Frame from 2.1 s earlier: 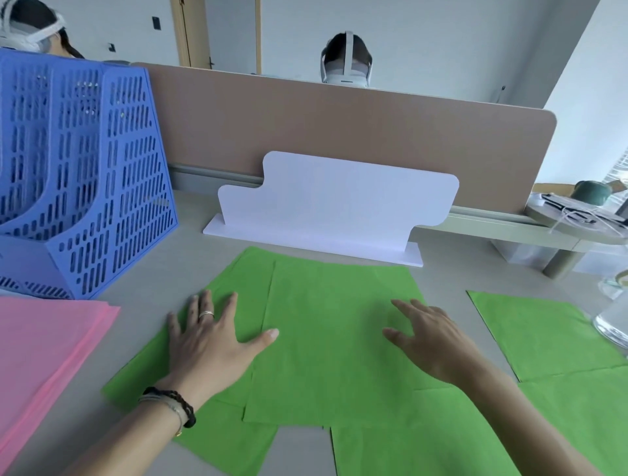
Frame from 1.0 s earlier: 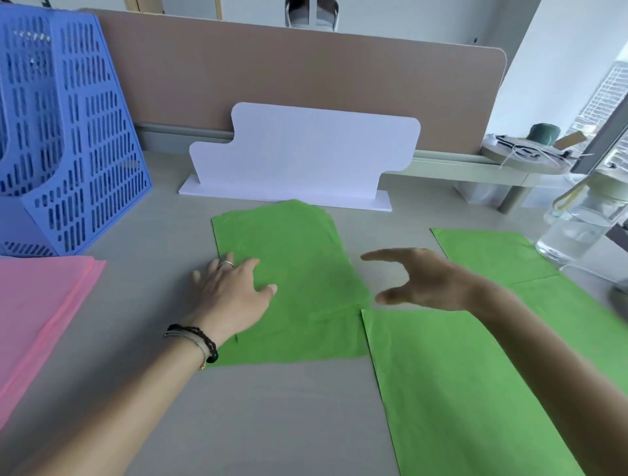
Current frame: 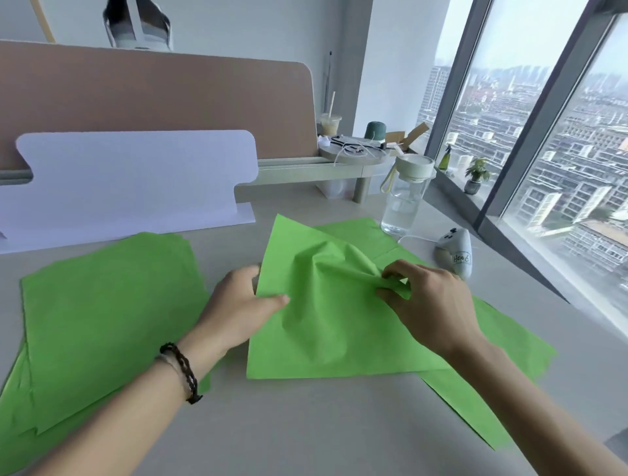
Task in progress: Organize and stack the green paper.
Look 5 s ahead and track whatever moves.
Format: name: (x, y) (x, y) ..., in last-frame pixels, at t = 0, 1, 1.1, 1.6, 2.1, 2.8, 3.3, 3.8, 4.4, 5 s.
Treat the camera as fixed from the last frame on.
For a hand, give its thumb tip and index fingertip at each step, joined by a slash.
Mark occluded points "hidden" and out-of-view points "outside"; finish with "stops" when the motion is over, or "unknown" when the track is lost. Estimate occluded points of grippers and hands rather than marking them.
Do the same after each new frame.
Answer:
green paper stack: (103, 319) (103, 319) (103, 319) (103, 319) (103, 319) (103, 319) (186, 273) (157, 341) (152, 338) (139, 311)
left hand: (289, 295)/(281, 283) (347, 235)/(330, 218) (349, 237)/(331, 218) (345, 237)/(333, 240) (350, 247)/(340, 236) (267, 214)/(279, 183) (118, 226)/(110, 218) (55, 295)/(31, 272) (83, 292)/(68, 283) (66, 277)/(64, 265)
right hand: (377, 293)/(383, 274) (426, 351)/(425, 297) (416, 345)/(416, 295) (406, 342)/(417, 317) (407, 343)/(410, 305) (343, 243)/(337, 231) (216, 247)/(210, 226) (192, 285)/(193, 258) (187, 279)/(193, 257) (189, 274)/(198, 251)

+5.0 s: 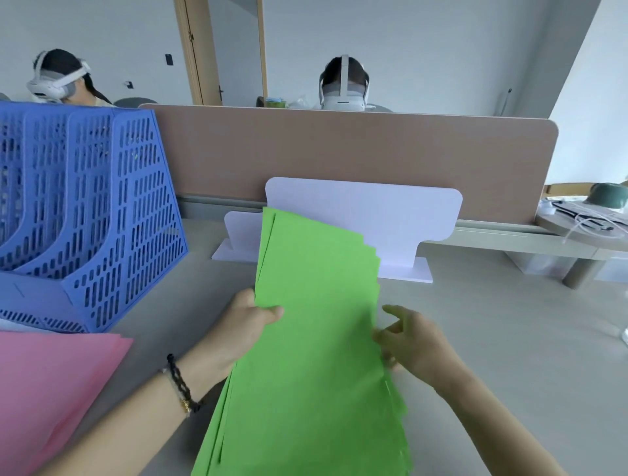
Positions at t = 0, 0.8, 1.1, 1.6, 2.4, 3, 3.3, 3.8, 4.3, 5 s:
green paper stack: (314, 348) (329, 238) (327, 232) (329, 239) (343, 263) (178, 241) outside outside outside outside
left hand: (283, 309)/(286, 300) (286, 253)/(288, 222) (294, 233)/(268, 223) (281, 259)/(280, 231) (286, 314)/(301, 296) outside/(25, 331) outside outside unknown
right hand: (373, 333)/(379, 307) (361, 260)/(361, 229) (364, 243)/(359, 212) (364, 267)/(358, 237) (363, 291)/(360, 267) (177, 278)/(156, 253) outside outside outside outside

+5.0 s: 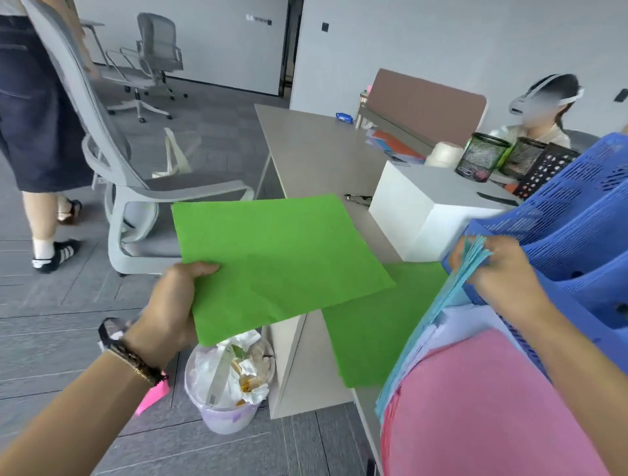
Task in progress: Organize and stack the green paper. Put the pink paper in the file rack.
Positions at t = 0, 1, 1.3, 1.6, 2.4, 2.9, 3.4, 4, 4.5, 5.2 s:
green paper stack: (275, 263) (372, 311) (355, 281) (369, 266) stops
pink paper stack: (481, 417) (481, 417) (481, 417) (481, 417) (481, 417) outside outside hidden hidden hidden
light blue paper stack: (437, 309) (455, 319) (406, 290) (372, 297) (384, 297) (377, 303) stops
left hand: (217, 271)/(231, 257) (329, 314)/(350, 303) (343, 308)/(360, 299) (290, 283)/(298, 269) (348, 300)/(369, 295) (439, 356)/(436, 346) (462, 356)/(448, 364) outside outside outside
right hand: (465, 274)/(458, 275) (510, 274)/(485, 279) (451, 270)/(434, 271) (386, 275)/(375, 275) (403, 297)/(374, 269) outside outside outside unknown

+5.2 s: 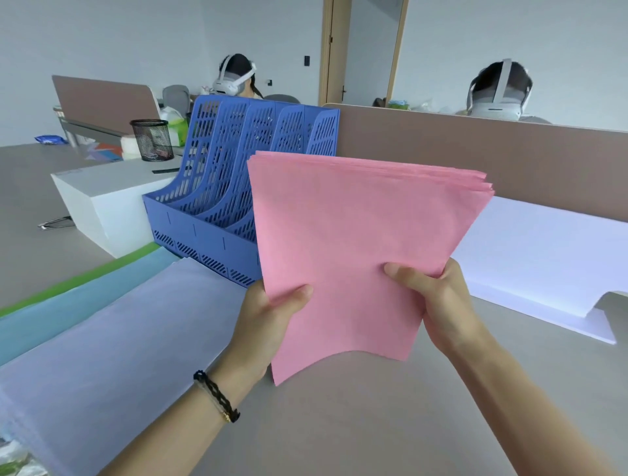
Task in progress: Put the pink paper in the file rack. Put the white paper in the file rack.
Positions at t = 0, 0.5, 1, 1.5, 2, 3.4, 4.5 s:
pink paper stack: (353, 260) (348, 255) (306, 217) (200, 116) (258, 115) (274, 202) (271, 183)
white paper stack: (128, 363) (128, 363) (128, 363) (128, 363) (128, 363) (128, 363) (114, 370)
left hand: (311, 289)/(312, 276) (305, 310)/(311, 301) (255, 323)/(272, 309) (162, 230)/(176, 216) (227, 197)/(239, 197) (232, 217)/(252, 192) (126, 293)/(98, 303)
right hand: (382, 276)/(384, 256) (379, 281)/(378, 274) (343, 244)/(336, 228) (272, 134)/(261, 118) (306, 95)/(297, 88) (309, 159)/(271, 126) (201, 355)/(166, 336)

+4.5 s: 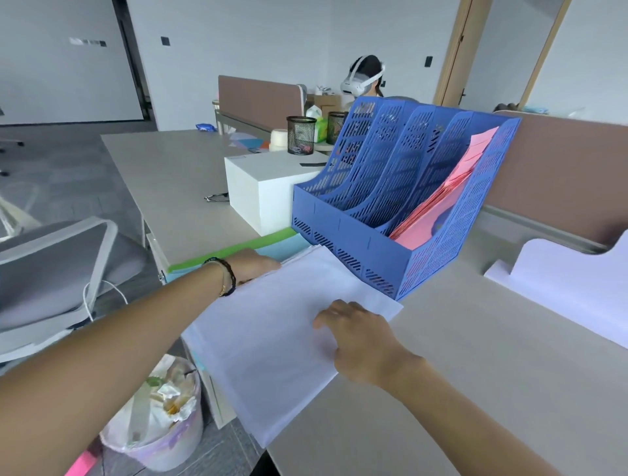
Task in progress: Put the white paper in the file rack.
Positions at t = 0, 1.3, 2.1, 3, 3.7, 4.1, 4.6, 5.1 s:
white paper stack: (285, 339) (509, 262) (497, 264) (463, 333) (482, 312) (407, 255) (294, 130) (370, 84)
left hand: (281, 270)/(259, 274) (414, 271)/(418, 250) (409, 298)/(422, 283) (357, 290)/(364, 268) (388, 314)/(381, 283) (303, 235)/(318, 232) (287, 172)/(288, 148) (348, 109)/(352, 96)
right hand: (344, 346)/(313, 318) (492, 271)/(496, 246) (485, 300)/(489, 279) (519, 284)/(544, 283) (516, 316)/(512, 281) (449, 265)/(446, 241) (349, 205)/(349, 197) (383, 169)/(392, 148)

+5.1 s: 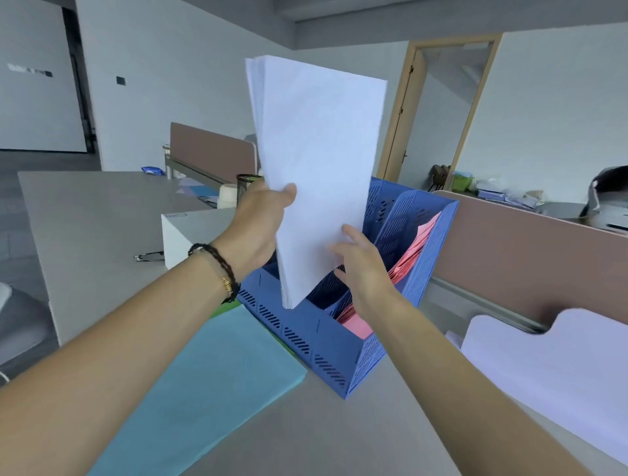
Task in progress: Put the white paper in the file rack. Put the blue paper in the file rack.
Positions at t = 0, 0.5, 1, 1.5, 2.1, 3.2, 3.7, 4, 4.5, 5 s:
white paper stack: (314, 177) (356, 192) (357, 224) (364, 237) (369, 270) stops
light blue paper stack: (211, 393) (211, 393) (211, 393) (211, 393) (211, 393) (175, 388) (221, 380) (338, 330) (378, 363) (382, 433)
left hand: (294, 188)/(298, 176) (333, 210)/(346, 199) (335, 252)/(350, 244) (328, 288)/(341, 283) (166, 337)/(183, 326) (205, 340)/(205, 330) (207, 325)/(207, 330) (280, 334)/(283, 306) (325, 423)/(332, 393) (272, 378)/(293, 339)
right hand: (332, 249)/(342, 224) (341, 229)/(354, 221) (339, 239)/(340, 241) (336, 274)/(325, 273) (229, 414)/(216, 399) (240, 412)/(227, 411) (281, 396)/(283, 395) (389, 355)/(380, 324) (404, 405)/(403, 377) (445, 400)/(438, 407)

